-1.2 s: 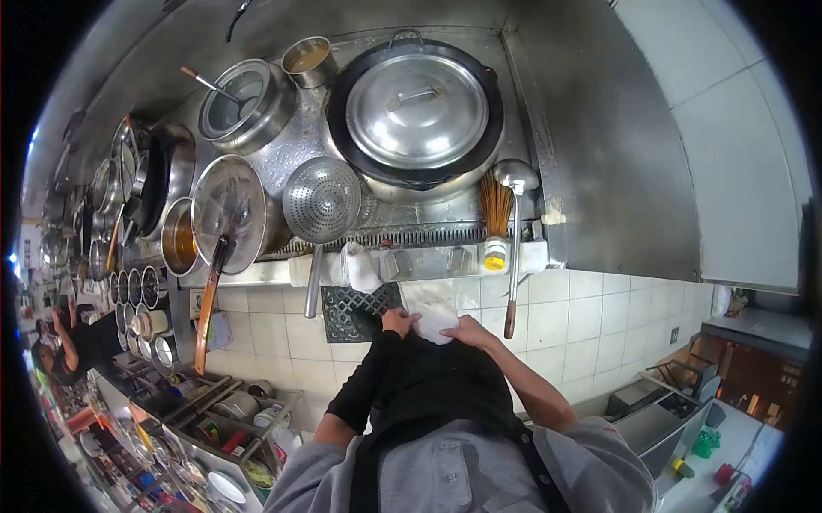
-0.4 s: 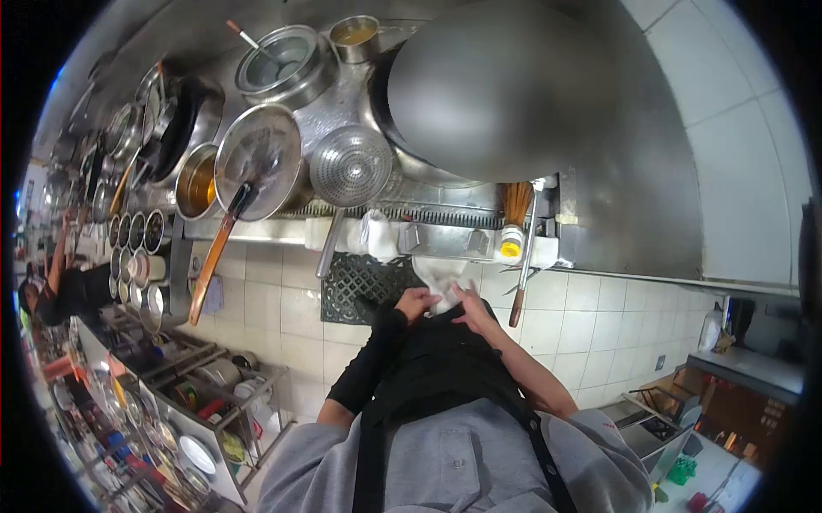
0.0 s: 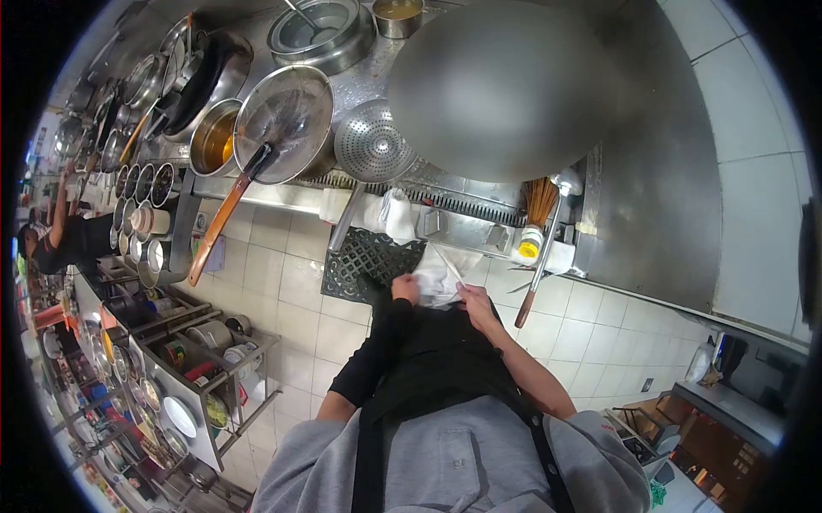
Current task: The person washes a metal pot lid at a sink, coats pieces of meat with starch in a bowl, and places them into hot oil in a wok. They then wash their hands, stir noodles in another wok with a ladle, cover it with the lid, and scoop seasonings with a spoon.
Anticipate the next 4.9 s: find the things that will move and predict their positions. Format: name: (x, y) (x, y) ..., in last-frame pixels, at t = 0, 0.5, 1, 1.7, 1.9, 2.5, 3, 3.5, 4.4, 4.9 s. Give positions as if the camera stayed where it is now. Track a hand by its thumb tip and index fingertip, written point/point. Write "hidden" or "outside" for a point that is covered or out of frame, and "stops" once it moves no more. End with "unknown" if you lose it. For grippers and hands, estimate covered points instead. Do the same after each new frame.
perforated steel skimmer: (375, 144) (375, 144) (375, 144) (380, 144) (376, 148) (371, 17) (308, 24) (322, 21) (379, 146) (377, 149)
left hand: (420, 276)/(417, 282) (452, 257)/(449, 264) (421, 270)/(408, 277) (112, 397)/(139, 375) unknown
right hand: (457, 284)/(452, 288) (456, 264)/(440, 266) (474, 293)/(473, 295) (328, 232)/(330, 242) (324, 231)/(328, 237) (341, 78)/(348, 87) (308, 32)/(314, 36) (336, 5)/(344, 5) (368, 226)/(377, 242) (469, 306)/(466, 295)

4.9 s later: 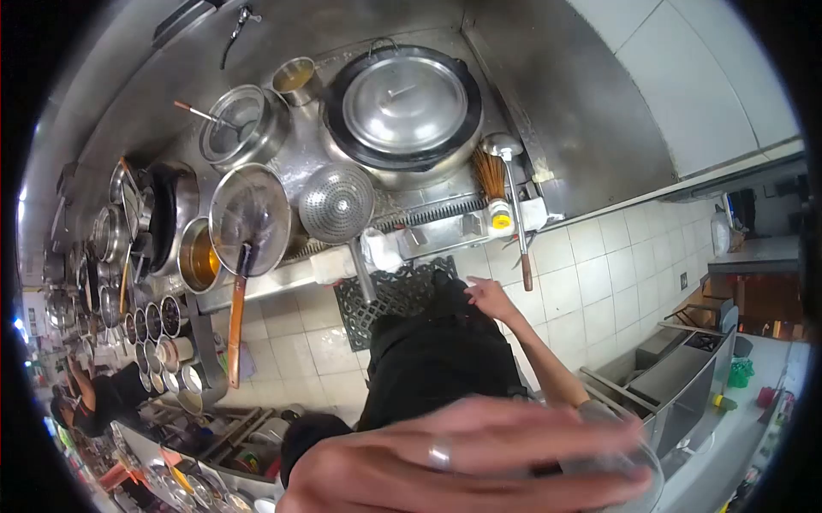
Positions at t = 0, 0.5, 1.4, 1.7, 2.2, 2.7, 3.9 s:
left hand: outside (572, 261)/(568, 258) (366, 352)/(362, 315) (366, 357)/(368, 325) (416, 317)/(428, 293) (441, 266)/(447, 242) (406, 105)/(401, 90)
right hand: (473, 292)/(466, 285) (510, 265)/(504, 258) (397, 326)/(397, 319) (391, 343)/(392, 329) (397, 325)/(395, 321) (435, 290)/(433, 289) (522, 266)/(525, 264)

